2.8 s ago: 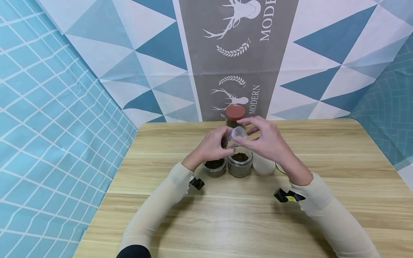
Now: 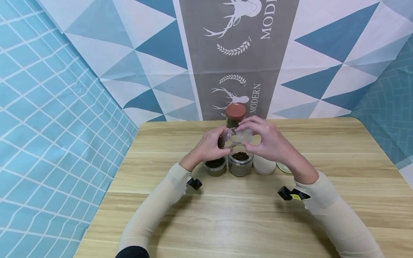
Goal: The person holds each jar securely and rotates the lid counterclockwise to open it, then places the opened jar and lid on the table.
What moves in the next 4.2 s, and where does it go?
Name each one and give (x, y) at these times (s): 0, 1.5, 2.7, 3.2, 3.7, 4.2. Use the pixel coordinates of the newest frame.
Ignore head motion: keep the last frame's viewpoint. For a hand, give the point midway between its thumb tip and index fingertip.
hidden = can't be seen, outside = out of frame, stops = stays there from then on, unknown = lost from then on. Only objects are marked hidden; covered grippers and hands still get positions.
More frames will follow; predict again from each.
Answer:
small translucent lid: (244, 135) (302, 147) (308, 156) (307, 162) stops
right hand: (239, 138) (294, 148) (304, 157) (303, 167) stops

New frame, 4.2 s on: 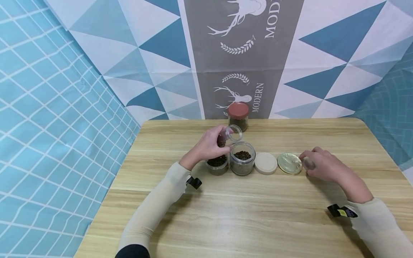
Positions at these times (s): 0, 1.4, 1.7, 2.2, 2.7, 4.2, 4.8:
small clear jar: (230, 135) (194, 132) (190, 132) (190, 142) (193, 151) (195, 157) (195, 158)
left hand: (228, 140) (197, 131) (193, 131) (193, 141) (195, 150) (194, 150) (186, 134)
right hand: (304, 168) (306, 166) (306, 166) (305, 165) (305, 164) (302, 161) (300, 155)

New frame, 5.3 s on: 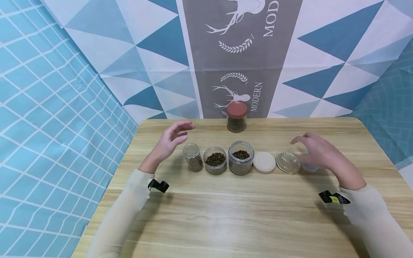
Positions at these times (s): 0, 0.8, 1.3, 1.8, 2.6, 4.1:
right hand: (292, 151) (284, 124) (270, 115) (252, 104) (230, 103) (225, 118)

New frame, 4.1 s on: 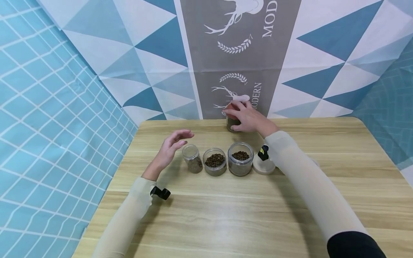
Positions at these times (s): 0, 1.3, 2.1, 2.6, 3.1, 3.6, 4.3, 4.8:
glass jar of coffee beans with red lid: (234, 124) (238, 131) (239, 133) (240, 129) (242, 121) (235, 116) (232, 115) (229, 117)
red jar lid: (234, 110) (235, 118) (235, 118) (237, 114) (240, 106) (243, 105) (246, 107) (246, 109)
left hand: (183, 136) (185, 139) (187, 139) (187, 139) (188, 139) (187, 139) (187, 138) (198, 127)
right hand: (224, 118) (226, 124) (227, 124) (228, 120) (230, 111) stops

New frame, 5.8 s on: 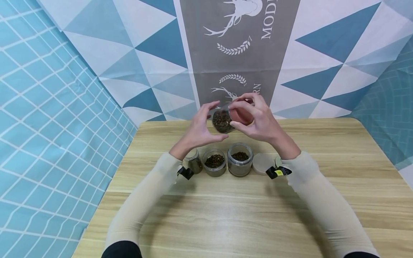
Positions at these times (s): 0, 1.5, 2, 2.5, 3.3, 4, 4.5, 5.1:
glass jar of coffee beans with red lid: (223, 120) (222, 122) (222, 123) (223, 125) (221, 127) stops
red jar lid: (241, 115) (237, 116) (236, 118) (239, 119) (237, 123) stops
left hand: (221, 118) (225, 121) (224, 123) (226, 125) (225, 127) stops
right hand: (228, 115) (225, 117) (235, 105) (230, 116) (229, 126) (238, 117) (237, 111) (229, 121)

